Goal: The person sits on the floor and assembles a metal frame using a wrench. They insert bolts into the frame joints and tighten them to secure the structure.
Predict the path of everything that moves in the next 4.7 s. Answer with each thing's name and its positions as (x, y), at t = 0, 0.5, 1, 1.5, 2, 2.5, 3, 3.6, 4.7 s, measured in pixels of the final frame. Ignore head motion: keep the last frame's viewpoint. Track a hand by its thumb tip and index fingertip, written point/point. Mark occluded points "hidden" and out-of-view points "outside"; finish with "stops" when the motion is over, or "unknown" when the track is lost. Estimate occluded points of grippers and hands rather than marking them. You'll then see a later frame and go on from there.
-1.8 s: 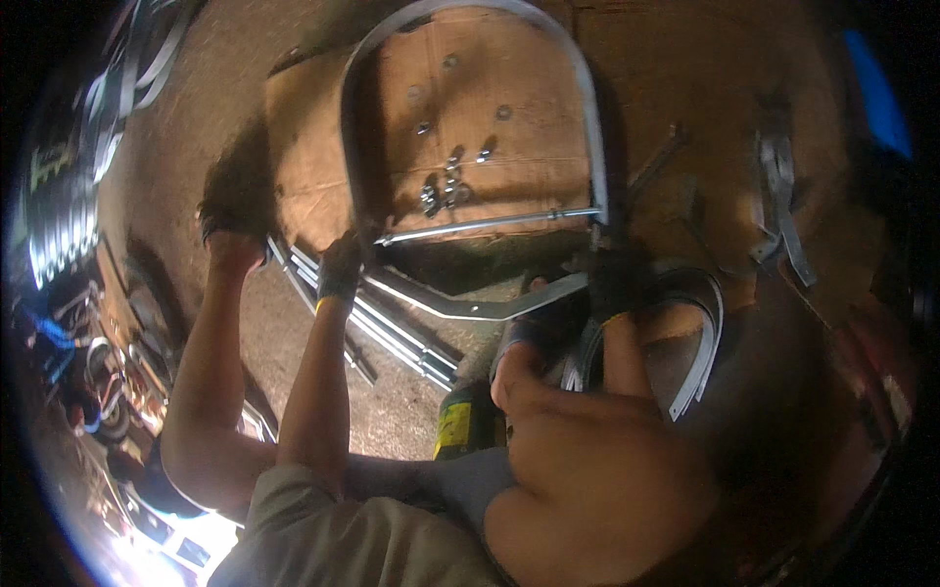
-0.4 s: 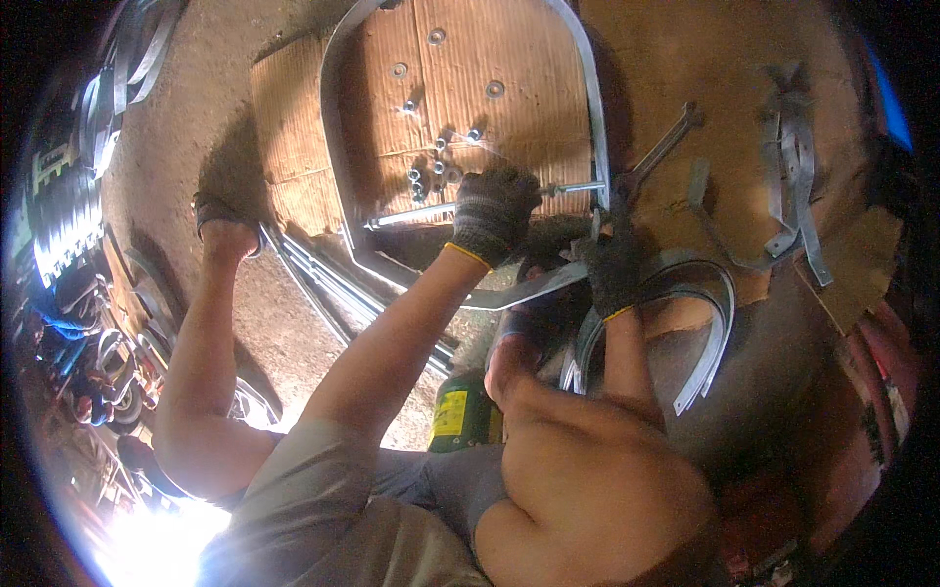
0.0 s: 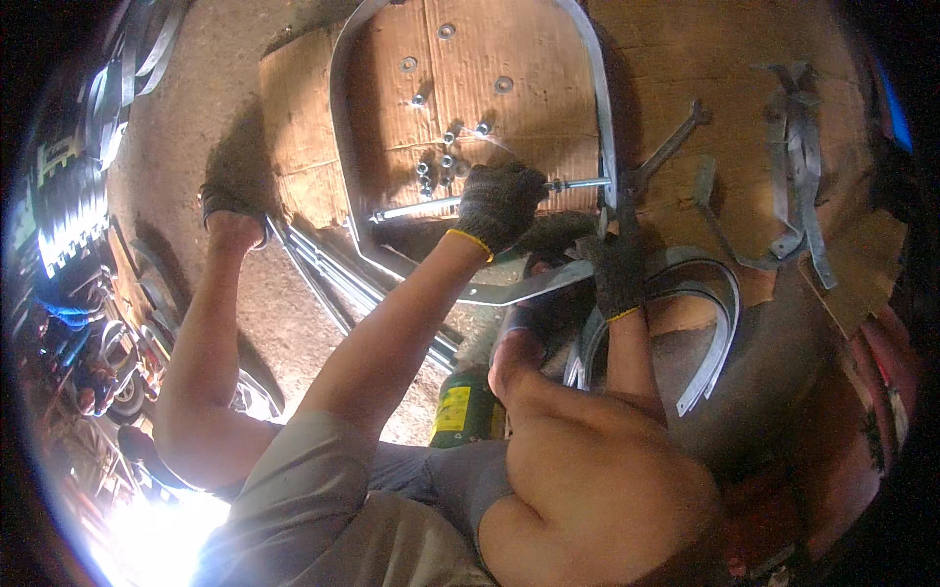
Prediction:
U-shaped metal band: (367, 9) (357, 21) (360, 23) outside outside outside outside outside outside
angled metal bracket: (482, 295) (483, 295) (492, 294) (517, 294) (494, 289) (480, 291) (478, 291) (517, 287) (525, 284)
left hand: (536, 195)/(533, 193) (543, 197)/(532, 197) (559, 198)/(541, 199) (516, 201)/(508, 171) (366, 235)/(369, 218) (372, 226)/(367, 218) (349, 206)/(331, 204) (613, 162)/(587, 131) (615, 163)/(591, 132)
right hand: (578, 239)/(596, 212) (577, 242)/(598, 206) (590, 232)/(607, 205) (599, 221)/(609, 199) (607, 232)/(618, 204) (581, 225)/(602, 196) (587, 236)/(600, 201) (576, 227)/(594, 204) (592, 224)/(604, 189)

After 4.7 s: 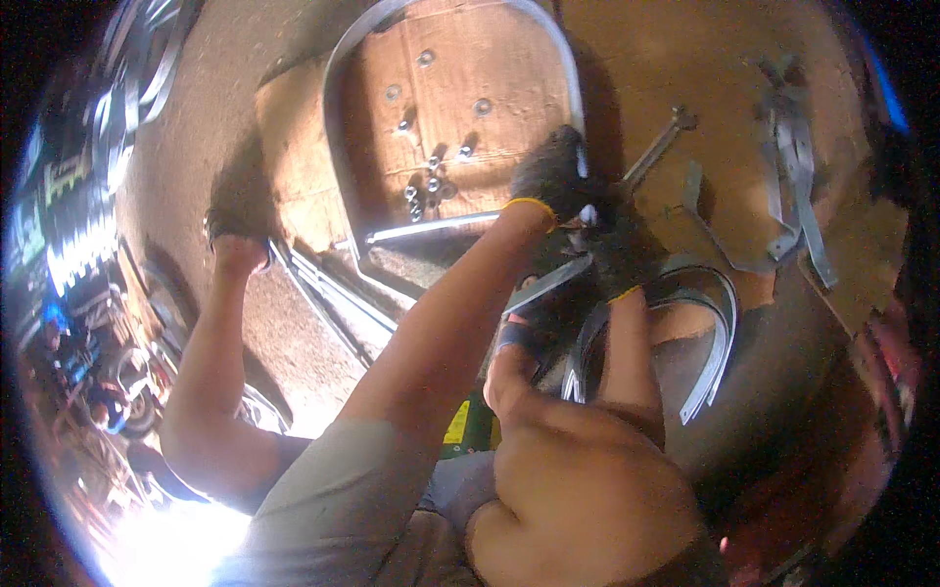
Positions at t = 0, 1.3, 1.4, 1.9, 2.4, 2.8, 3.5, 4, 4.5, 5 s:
U-shaped metal band: (399, 4) (397, 3) (397, 4) (397, 4) outside outside outside outside outside outside
angled metal bracket: (514, 301) (491, 306) (493, 306) (500, 305) (472, 310) (468, 310) (467, 315) (481, 320) stops
threaded rod with nuts: (470, 220) (465, 223) (466, 224) (466, 224) (449, 236) (441, 238) (416, 247) hidden hidden hidden
left hand: (594, 177)/(569, 148) (584, 178)/(556, 159) (588, 175)/(560, 161) (597, 182)/(575, 175) (576, 202)/(570, 188) (568, 201)/(564, 188) (558, 178)/(556, 170) (541, 185)/(544, 179) (534, 187)/(536, 175) (536, 191)/(533, 173)
right hand: (577, 238)/(588, 202) (570, 239)/(580, 207) (570, 240)/(581, 206) (561, 238)/(585, 206) (545, 247)/(566, 228) (537, 249)/(551, 229) (516, 219)/(542, 219) (512, 239)/(538, 223) (506, 242)/(533, 225) (507, 248)/(526, 225)

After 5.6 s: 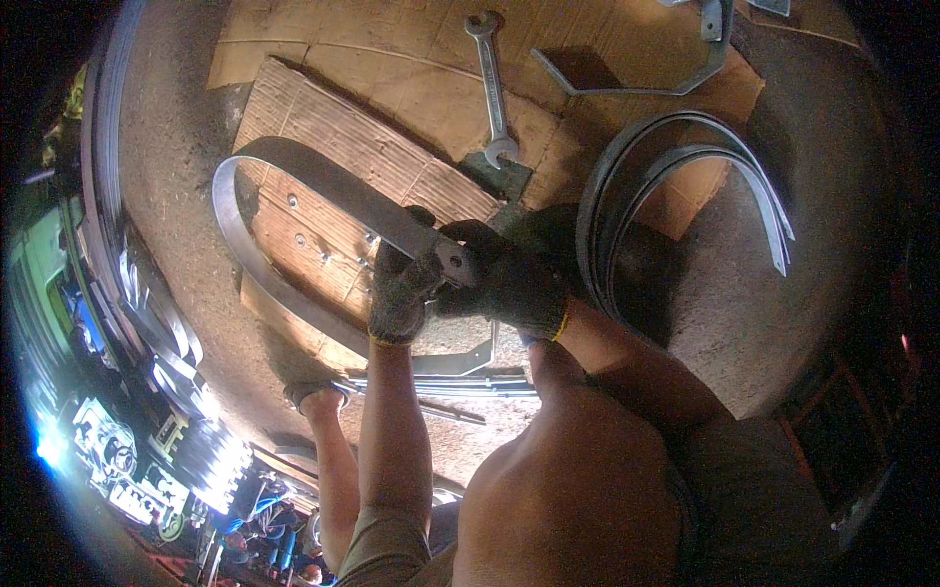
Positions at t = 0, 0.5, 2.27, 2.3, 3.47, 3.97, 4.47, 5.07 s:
U-shaped metal band: (232, 160) (230, 161) (230, 165) (228, 165) (247, 148) (252, 164) (238, 165) (250, 145)
angled metal bracket: (458, 362) (458, 369) (458, 371) (457, 370) (468, 335) (520, 285) (472, 312) (479, 311)
threaded rod with nuts: hidden hidden (379, 352) (378, 351) (433, 256) (451, 241) (424, 249) (435, 243)
left hand: (433, 257)/(420, 214) (435, 255)/(421, 218) (435, 250)/(441, 228) (435, 250)/(441, 228) (356, 346)/(341, 345) (422, 324)/(420, 317) (372, 340)/(371, 327) (393, 333)/(390, 325)
right hand: (431, 299)/(437, 245) (429, 290)/(430, 262) (430, 298)/(417, 250) (429, 296)/(416, 248) (515, 206)/(525, 183) (539, 163)/(550, 144) (506, 160)/(511, 158) (509, 161)/(492, 141)

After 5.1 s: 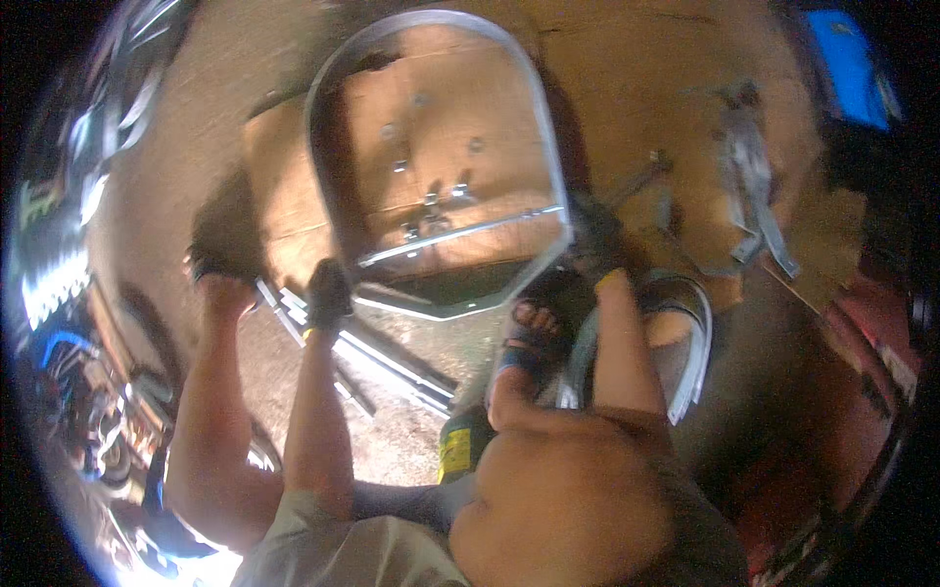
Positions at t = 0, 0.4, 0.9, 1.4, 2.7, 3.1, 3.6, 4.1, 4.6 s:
U-shaped metal band: (419, 18) (393, 22) (389, 25) (425, 15) (425, 15) (395, 27) (361, 41) (386, 23) (354, 49)
angled metal bracket: (452, 311) (482, 305) (480, 304) (453, 309) (468, 302) (458, 307) (461, 303) stops
left hand: (347, 275)/(346, 265) (362, 265)/(363, 265) (358, 264)/(356, 254) (340, 262)/(349, 261) (355, 265)/(336, 253) (358, 260)/(350, 243) (470, 237)/(457, 215) (481, 229)/(473, 220) (479, 226)/(470, 220)
right hand: (568, 224)/(568, 202) (576, 234)/(577, 195) (567, 229)/(575, 200) (573, 204)/(567, 201) (464, 200)/(465, 176) (493, 193)/(498, 181) (539, 206)/(577, 199) (543, 218)/(571, 203) (541, 221)/(570, 209)

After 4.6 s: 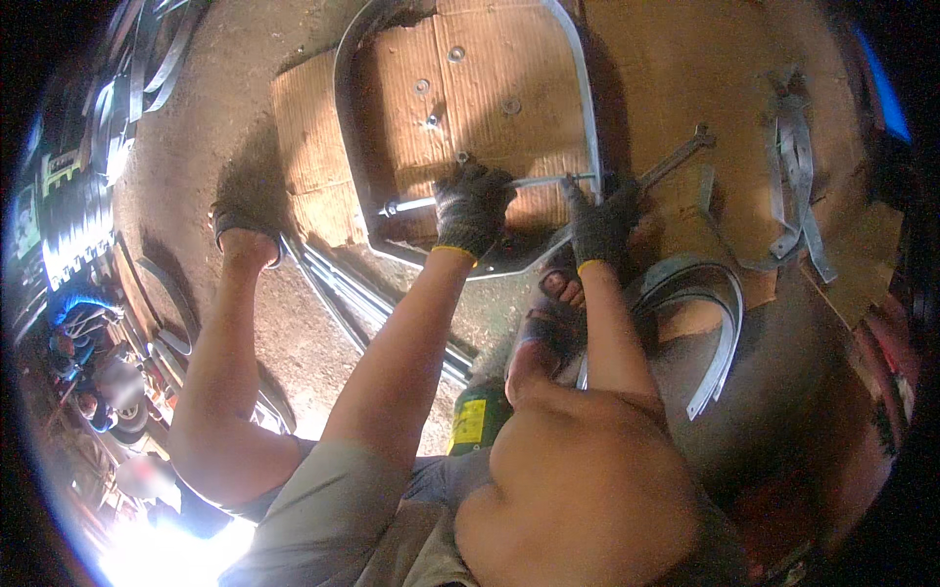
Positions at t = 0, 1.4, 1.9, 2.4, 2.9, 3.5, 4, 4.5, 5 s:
U-shaped metal band: (378, 7) (354, 27) (349, 12) outside (314, 20) (314, 20) (314, 20) (344, 3) outside
threaded rod with nuts: (489, 189) (483, 192) (472, 193) (479, 192) (469, 192) (469, 192) (469, 192) (466, 195) (479, 192)
left hand: (508, 191)/(499, 184) (508, 200)/(500, 191) (503, 191)/(495, 186) (510, 194)/(501, 185) (449, 148)/(445, 138) (444, 57)/(441, 49) (450, 151)/(442, 145) (385, 218)/(386, 214) (367, 228)/(363, 218)
right hand: (573, 189)/(605, 179) (576, 186)/(604, 181) (577, 184)/(609, 172) (581, 182)/(611, 172) (565, 161)/(574, 148) (512, 118)/(512, 106) (640, 187)/(650, 165) (620, 170)/(614, 165) (615, 169)/(610, 179)

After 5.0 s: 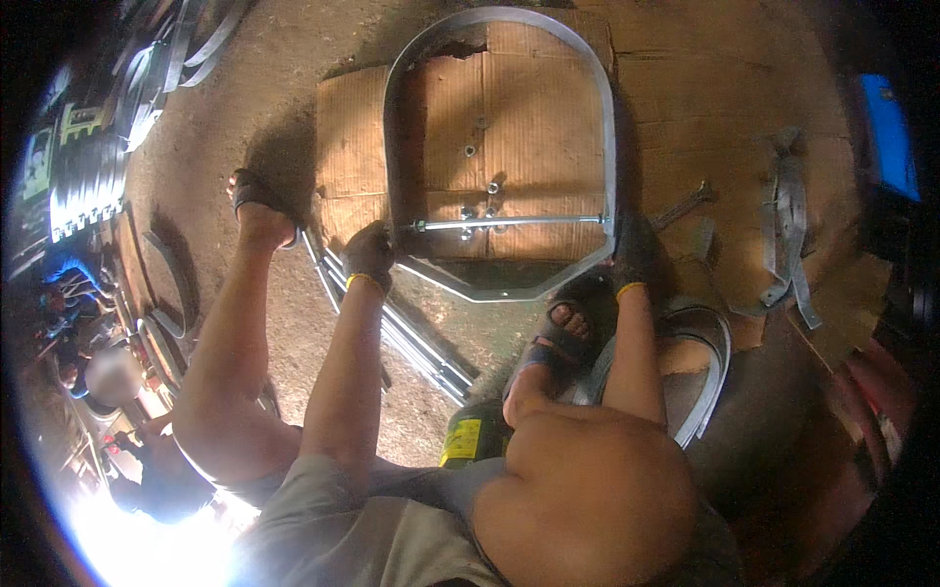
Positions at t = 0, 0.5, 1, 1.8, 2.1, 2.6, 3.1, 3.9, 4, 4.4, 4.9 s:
U-shaped metal band: (499, 13) (510, 16) (468, 18) (511, 10) (470, 15) (460, 23) outside (522, 10) (497, 14) (518, 20) (531, 15)
angled metal bracket: (496, 295) (502, 295) (496, 295) (503, 295) (511, 298) (526, 297) (500, 257) (521, 284) (507, 290) (509, 297) (514, 298)
threaded rod with nuts: (504, 222) (506, 221) (503, 221) (514, 222) (509, 221) (515, 222) (493, 187) (529, 213) (508, 220) stops
left hand: (389, 240)/(387, 230) (387, 241)/(389, 227) (386, 224)/(388, 222) (383, 236)/(386, 224) (398, 228)/(401, 218) (400, 232)/(403, 220) (409, 241)/(393, 226) (409, 220)/(412, 209) (394, 228)/(398, 218) (390, 226)/(399, 225) (392, 223)/(401, 228)
right hand: (629, 215)/(623, 224) (622, 239)/(622, 221) (617, 251)/(619, 216) (616, 235)/(621, 217) (618, 227)/(624, 207) (624, 241)/(633, 210) (635, 289)/(639, 278) (636, 227)/(635, 228) (620, 229)/(621, 223) (620, 228)/(624, 216) (625, 228)/(629, 212)

